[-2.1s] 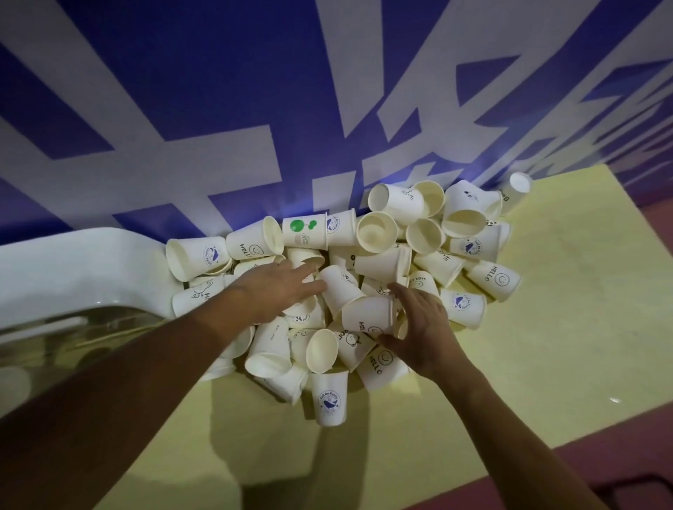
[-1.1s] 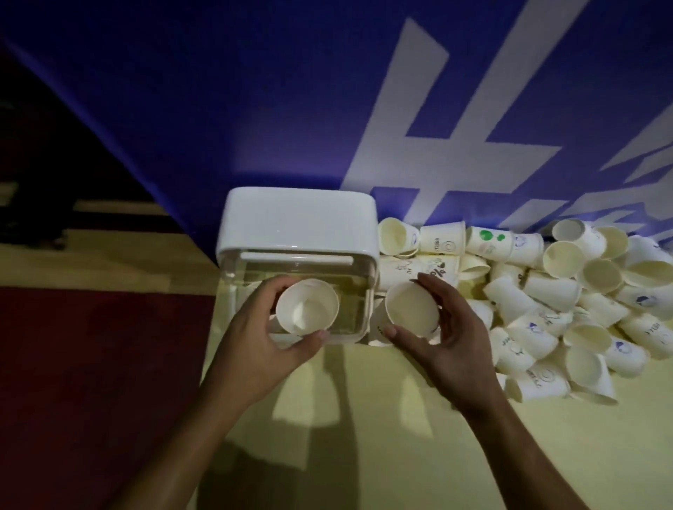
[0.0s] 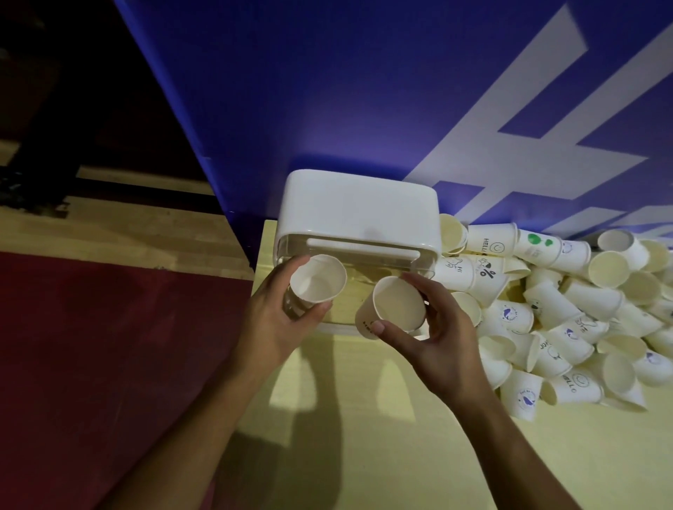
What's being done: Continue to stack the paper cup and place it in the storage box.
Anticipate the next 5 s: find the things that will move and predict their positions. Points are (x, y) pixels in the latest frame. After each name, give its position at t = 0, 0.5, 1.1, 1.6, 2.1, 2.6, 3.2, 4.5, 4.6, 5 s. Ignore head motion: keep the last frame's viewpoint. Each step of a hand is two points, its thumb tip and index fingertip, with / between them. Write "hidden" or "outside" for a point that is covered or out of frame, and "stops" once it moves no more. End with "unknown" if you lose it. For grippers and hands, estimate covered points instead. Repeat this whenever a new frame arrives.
stack of white paper cups: (300, 305) hidden hidden (290, 311) (302, 310) (322, 282) (315, 266) stops
white paper cup: (318, 281) (314, 292) (288, 298) hidden hidden hidden hidden hidden hidden hidden
white HELLO paper cup: (392, 307) (381, 293) (312, 286) (314, 292) (314, 291) (322, 263) (318, 253) hidden hidden hidden
white paper cup: (607, 269) (607, 269) (607, 269) (607, 269) (607, 269) (607, 269) (607, 269) (606, 270) (599, 271) (637, 272)
left hand: (326, 306)/(304, 260) (329, 307)/(304, 267) (303, 329)/(294, 272) (305, 318)/(302, 281) (290, 294)/(300, 284) (305, 262)/(316, 260) (310, 297)/(309, 285) (610, 276)/(587, 234) (613, 278)/(580, 238) (617, 292)/(585, 240)
right hand: (373, 326)/(401, 277) (360, 312)/(392, 265) (296, 309)/(323, 260) (298, 313)/(321, 268) (298, 319)/(341, 262) (313, 288)/(330, 267) (351, 308)/(370, 280) (590, 291)/(627, 261) (580, 288)/(619, 260) (619, 283)/(664, 260)

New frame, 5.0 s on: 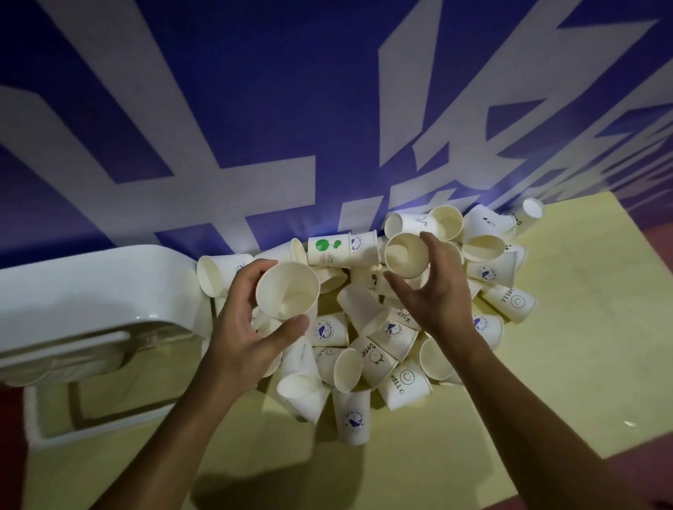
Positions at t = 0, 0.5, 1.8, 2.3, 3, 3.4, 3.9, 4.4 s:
white paper cup: (287, 293) (49, 436) (67, 409) hidden hidden hidden hidden hidden
white paper cup: (406, 257) (190, 359) (53, 405) (72, 407) (77, 405) stops
white HELLO paper cup: (282, 253) (282, 253) (282, 253) (282, 253) (282, 253) (282, 253) (290, 261) (288, 284)
left hand: (310, 319)/(279, 265) (73, 475)/(47, 405) (81, 435)/(60, 386) (41, 411)/(58, 391) (21, 445)/(21, 415) (262, 325)/(258, 277) (303, 275)/(293, 235) (310, 291)/(275, 256)
right hand: (387, 275)/(423, 237) (183, 392)/(212, 326) (21, 443)/(67, 379) (36, 449)/(80, 377) (101, 420)/(116, 396) (294, 365)/(289, 359) (379, 341)/(402, 310) (355, 327)/(385, 295)

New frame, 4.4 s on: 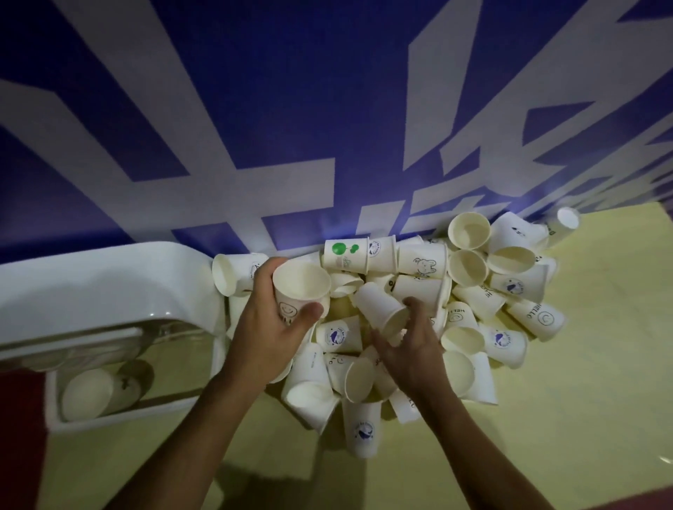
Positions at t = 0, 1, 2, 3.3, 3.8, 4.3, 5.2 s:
white HELLO paper cup: (301, 290) outside (87, 398) hidden hidden hidden hidden
plain white paper cup: (381, 309) (89, 440) (48, 417) (79, 397) stops
paper cup with blue logo: (238, 272) (238, 272) (238, 272) (238, 272) (254, 271) (258, 266) (227, 304)
paper cup with blue logo: (381, 254) (381, 254) (381, 254) (381, 254) (381, 254) (381, 254) (354, 291)
left hand: (323, 299)/(288, 260) outside (93, 420)/(72, 386) outside/(7, 400) (249, 299)/(242, 254) (249, 291)/(251, 252) (242, 321)/(225, 267)
right hand: (368, 336)/(402, 305) (48, 480)/(95, 415) (7, 453)/(51, 392) (86, 426)/(130, 374) (324, 349)/(333, 330) (402, 287)/(418, 246) (327, 317)/(359, 255)

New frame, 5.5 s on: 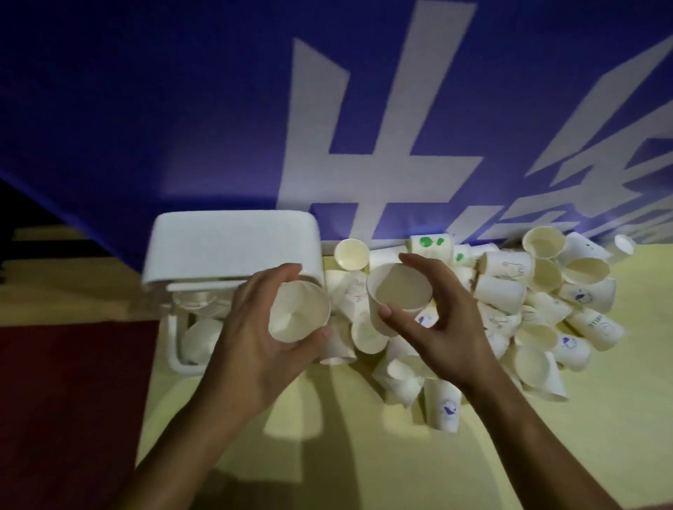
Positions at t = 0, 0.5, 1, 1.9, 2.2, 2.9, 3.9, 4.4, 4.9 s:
paper cup with blue logo: (298, 311) (141, 361) (203, 341) hidden hidden hidden hidden hidden hidden
paper cup with blue logo: (399, 295) (244, 347) (242, 358) (186, 338) (194, 342) (187, 344) hidden hidden hidden
left hand: (332, 331)/(302, 272) (160, 388)/(122, 341) (212, 364)/(189, 322) (159, 349)/(160, 320) (169, 338)/(181, 320) (162, 341)/(173, 318) (545, 276)/(542, 240) (530, 274)/(526, 244) (542, 284)/(524, 232)
right hand: (381, 306)/(399, 257) (223, 373)/(255, 313) (224, 384)/(256, 324) (164, 362)/(200, 312) (172, 365)/(203, 318) (188, 360)/(217, 312) (578, 300)/(584, 281) (582, 271)/(616, 268) (563, 264)/(604, 249)

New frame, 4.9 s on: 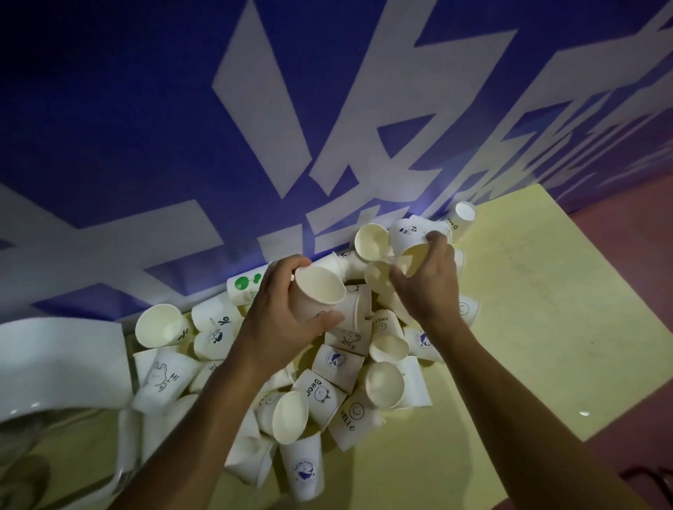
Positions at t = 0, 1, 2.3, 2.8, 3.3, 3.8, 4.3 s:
paper cup with animal drawing: (314, 292) outside outside hidden hidden hidden hidden
white paper cup: (414, 258) outside outside outside outside outside outside
left hand: (340, 316)/(308, 259) outside outside outside outside outside outside
right hand: (388, 266)/(424, 237) outside outside outside outside outside (30, 499)/(41, 461)

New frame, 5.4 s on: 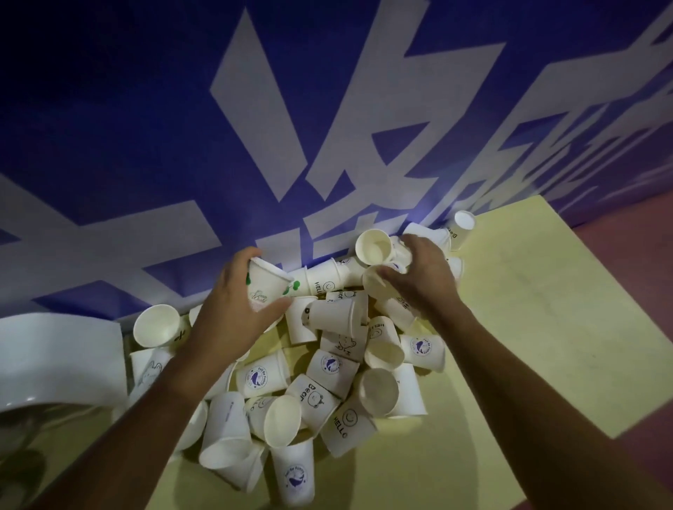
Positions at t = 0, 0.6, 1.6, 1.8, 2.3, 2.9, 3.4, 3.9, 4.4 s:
paper cup with green spots: (267, 284) (223, 298) outside outside outside outside hidden hidden hidden
white paper cup: (379, 248) (362, 249) outside outside outside outside outside outside hidden
left hand: (290, 299)/(261, 254) (241, 308)/(207, 264) outside outside outside outside outside outside outside
right hand: (375, 269)/(400, 240) (340, 267)/(375, 230) outside outside outside outside outside outside outside

